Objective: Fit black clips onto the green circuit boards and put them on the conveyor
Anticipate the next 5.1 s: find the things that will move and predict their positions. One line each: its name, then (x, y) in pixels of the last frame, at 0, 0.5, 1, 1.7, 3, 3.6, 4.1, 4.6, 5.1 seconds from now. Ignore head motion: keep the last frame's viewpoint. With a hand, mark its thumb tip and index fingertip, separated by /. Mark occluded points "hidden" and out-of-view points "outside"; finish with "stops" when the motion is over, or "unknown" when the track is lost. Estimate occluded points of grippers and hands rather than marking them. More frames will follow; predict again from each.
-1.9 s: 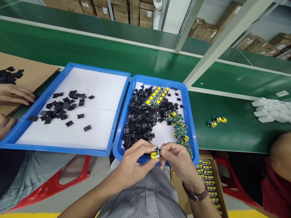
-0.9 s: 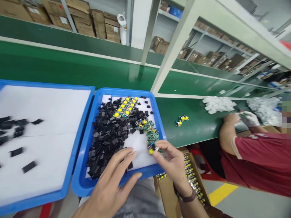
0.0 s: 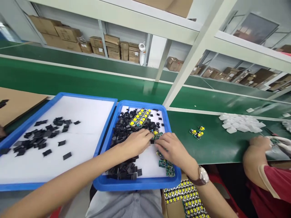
green circuit board with yellow LED: hidden (135, 145) (124, 166) (122, 170) (135, 168) (136, 170) (137, 170) (135, 171) (135, 172)
black plastic clip: hidden hidden (138, 159) (138, 165) hidden (139, 169) (140, 170) (139, 170) (137, 172)
left hand: (147, 143)/(152, 139) (134, 143)/(137, 144) (138, 160)/(138, 162) (135, 163)/(135, 168) (136, 178)/(138, 162) (135, 180)/(140, 166) (136, 178)/(143, 164) (137, 178)/(140, 165) (136, 179)/(140, 166)
right hand: (158, 144)/(157, 142) (153, 141)/(151, 145) (142, 160)/(137, 161) (140, 168)/(140, 160) (142, 172)/(139, 169) (142, 171)/(139, 171) (142, 169)/(141, 169) (141, 172)/(139, 172) (140, 171)/(137, 173)

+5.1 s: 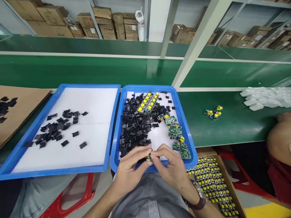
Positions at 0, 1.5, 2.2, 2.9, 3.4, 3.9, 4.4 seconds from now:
green circuit board with yellow LED: (149, 157) (148, 158) (208, 116) stops
green circuit board with yellow LED: hidden hidden hidden hidden (140, 131) (128, 149) (132, 155)
black plastic clip: hidden hidden hidden hidden hidden (148, 133) (146, 147)
left hand: (150, 163)/(153, 151) (149, 159)/(150, 150) (143, 147)/(148, 139) (158, 114)/(161, 112) (137, 129)/(136, 125) (141, 144)/(142, 140) (144, 149)/(145, 155)
right hand: (154, 155)/(151, 158) (150, 166)/(149, 158) (211, 115)/(209, 116) (157, 125)/(156, 126) (153, 127)/(156, 128) (152, 134)/(150, 136) (149, 151)/(145, 150)

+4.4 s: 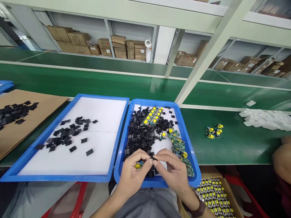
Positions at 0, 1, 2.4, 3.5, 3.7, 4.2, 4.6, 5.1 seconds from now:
green circuit board with yellow LED: (139, 165) (153, 158) (155, 163) (155, 166) (156, 165) (172, 152) (209, 132) (210, 133)
green circuit board with yellow LED: (163, 136) (163, 136) (163, 136) (163, 136) (163, 136) (163, 136) (163, 136) (157, 130)
black plastic clip: (153, 158) (162, 163) hidden (158, 165) (159, 163) hidden hidden hidden
left hand: (151, 159)/(151, 166) (149, 158)/(150, 149) (155, 171)/(154, 157) (154, 173)/(158, 161) (154, 171)/(158, 159) (155, 169)/(156, 149) (156, 155)/(160, 148) (159, 133)/(163, 125)
right hand: (156, 162)/(153, 160) (165, 165)/(165, 162) (160, 165)/(159, 163) (159, 166)/(157, 164) (161, 171)/(159, 163) (177, 156)/(177, 152) (212, 128)/(210, 131) (172, 143)/(169, 141)

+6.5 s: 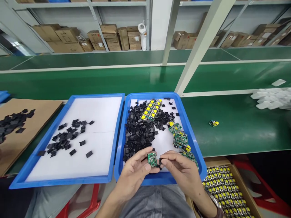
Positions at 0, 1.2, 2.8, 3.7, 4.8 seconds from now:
green circuit board with yellow LED: (152, 159) (157, 164) (156, 166) (150, 175) (208, 132)
black plastic clip: (161, 162) (160, 162) (158, 165) (154, 171) hidden
left hand: (151, 165)/(152, 150) (159, 171)/(158, 159) (159, 173)/(159, 161) (152, 180)/(151, 165) (150, 169)/(155, 157)
right hand: (164, 161)/(160, 160) (163, 167)/(159, 165) (161, 167)/(158, 169) unknown

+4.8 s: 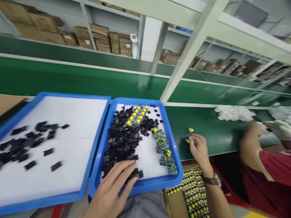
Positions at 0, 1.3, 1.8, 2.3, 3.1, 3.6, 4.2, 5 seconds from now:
green circuit board with yellow LED: (188, 140) hidden (191, 132) stops
green circuit board with yellow LED: hidden hidden hidden hidden (155, 156) (145, 167) (141, 174) (143, 177)
black plastic clip: hidden hidden hidden hidden (173, 162) (152, 168) (145, 172) (146, 175)
left hand: (133, 179)/(139, 165) (159, 164)/(159, 160) (149, 175)/(154, 164) (151, 152)/(154, 146) (156, 160)/(158, 155) (144, 177)/(147, 160) (143, 185)/(144, 162) (145, 184)/(145, 170)

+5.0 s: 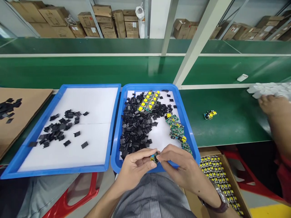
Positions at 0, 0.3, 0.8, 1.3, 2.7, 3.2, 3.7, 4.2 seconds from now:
right hand: (162, 160)/(156, 162) (161, 157)/(157, 161) (161, 157)/(158, 161) (160, 157)/(156, 155) (160, 158)/(157, 161) (160, 162)/(158, 157) (160, 161)/(159, 163) (158, 163)/(156, 152)

